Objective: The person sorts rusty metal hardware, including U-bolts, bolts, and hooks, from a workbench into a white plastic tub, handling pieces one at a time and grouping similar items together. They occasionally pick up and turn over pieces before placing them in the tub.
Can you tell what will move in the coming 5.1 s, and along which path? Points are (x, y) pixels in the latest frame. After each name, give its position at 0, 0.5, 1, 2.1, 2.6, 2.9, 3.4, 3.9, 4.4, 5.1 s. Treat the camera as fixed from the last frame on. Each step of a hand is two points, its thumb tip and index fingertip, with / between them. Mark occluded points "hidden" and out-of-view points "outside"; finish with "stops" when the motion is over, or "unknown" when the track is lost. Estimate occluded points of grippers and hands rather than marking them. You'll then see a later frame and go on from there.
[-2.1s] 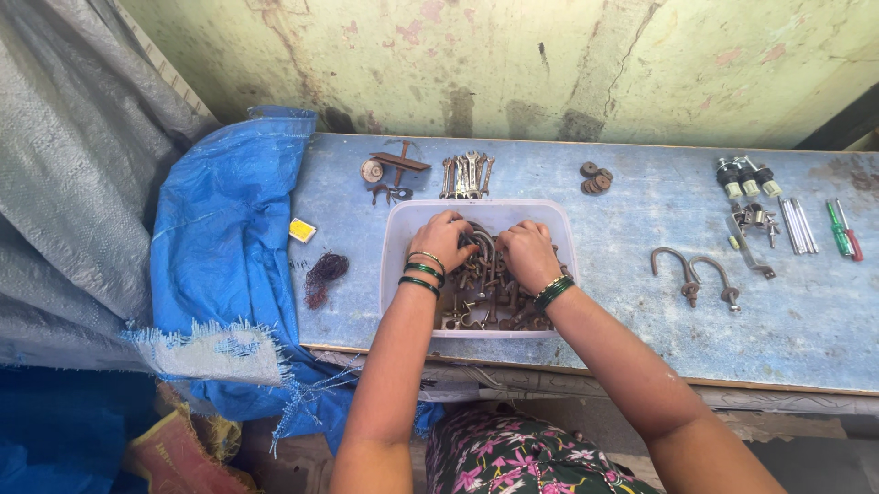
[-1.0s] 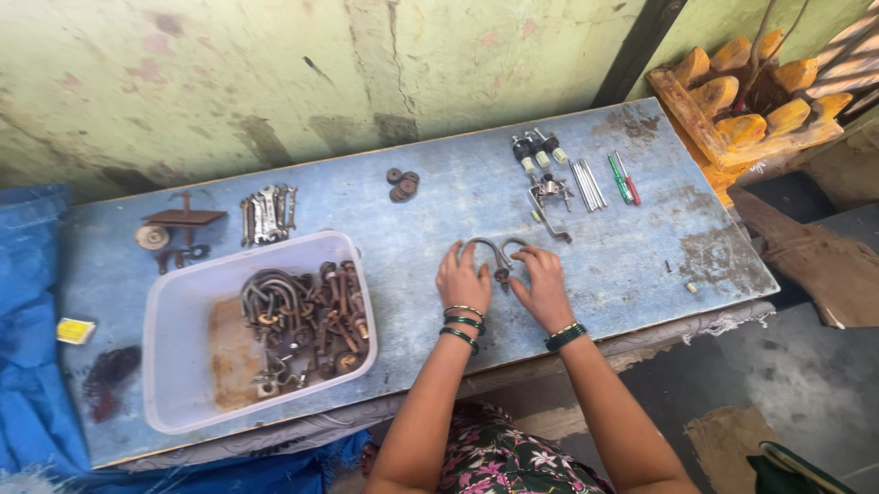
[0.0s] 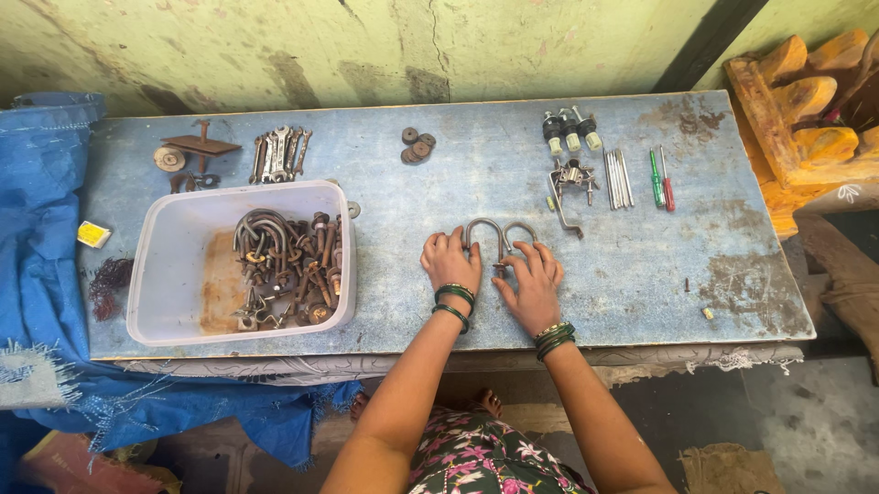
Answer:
large metal J-hook bolt: (496, 235) (499, 229) (363, 211) (264, 216) (261, 216) hidden hidden hidden hidden hidden
left hand: (475, 247)/(460, 229) (471, 243)/(465, 229) (330, 228)/(319, 215) (253, 234)/(240, 222) (252, 229)/(242, 212) (254, 231)/(244, 214) (251, 223)/(238, 202) (413, 257)/(413, 230) (506, 242)/(488, 222) (506, 245)/(490, 230)
right hand: (494, 281)/(504, 263) (490, 288)/(500, 273) (347, 287)/(360, 269) (274, 269)/(265, 247) (262, 276)/(253, 232) (263, 279)/(261, 233) (254, 264)/(247, 218) (425, 254)/(435, 221) (515, 275)/(527, 245) (524, 273)/(530, 263)

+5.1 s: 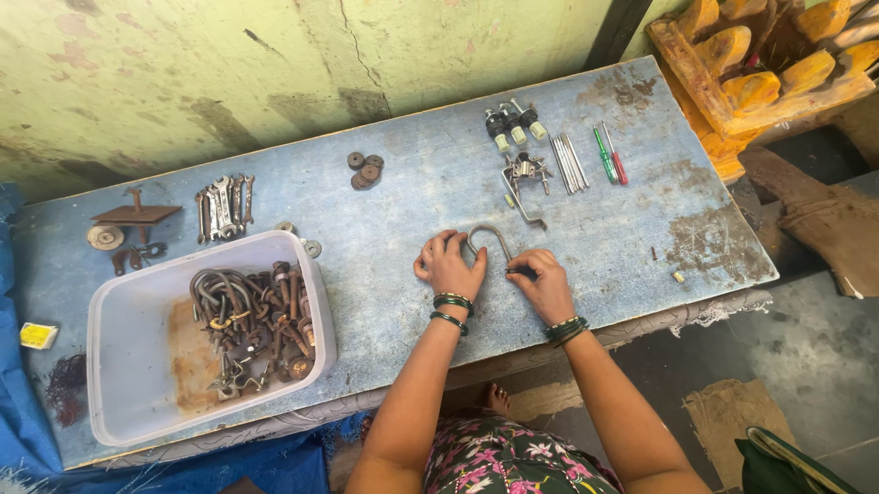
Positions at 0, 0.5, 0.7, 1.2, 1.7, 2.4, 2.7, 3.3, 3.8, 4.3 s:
small metal J-hook bolt: (497, 237) (464, 223) (391, 221) (214, 284) (233, 281) (230, 283) hidden hidden hidden hidden
left hand: (484, 252)/(466, 239) (447, 245)/(435, 230) (367, 245)/(354, 229) (205, 303)/(190, 291) (224, 298)/(211, 286) (227, 303)/(210, 285) (224, 304)/(207, 282) (373, 269)/(353, 238) (383, 203)/(355, 194) (378, 182)/(353, 181)
right hand: (508, 278)/(512, 266) (470, 280)/(476, 268) (396, 294)/(401, 281) (226, 350)/(220, 337) (247, 330)/(239, 319) (242, 343)/(235, 318) (231, 334)/(224, 311) (386, 249)/(388, 236) (400, 180)/(396, 163) (378, 169)/(371, 159)

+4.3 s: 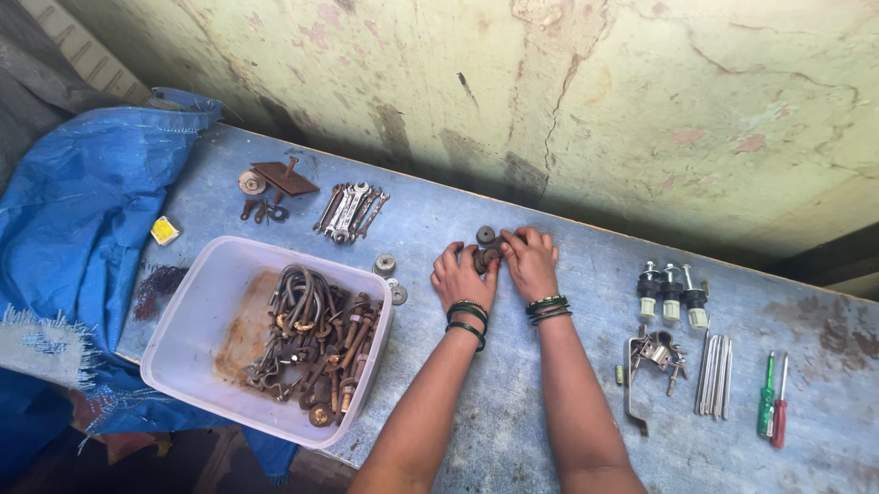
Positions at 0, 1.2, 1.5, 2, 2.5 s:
bunch of rusty washers: (488, 250) (479, 240) (492, 233) (493, 232) (513, 224)
left hand: (496, 263)/(473, 247) (477, 246)/(456, 223) (486, 242)/(478, 225) stops
right hand: (503, 247)/(502, 233) (512, 231)/(508, 223) (504, 231)/(501, 224) (502, 229)/(502, 222) (522, 223)/(519, 214)

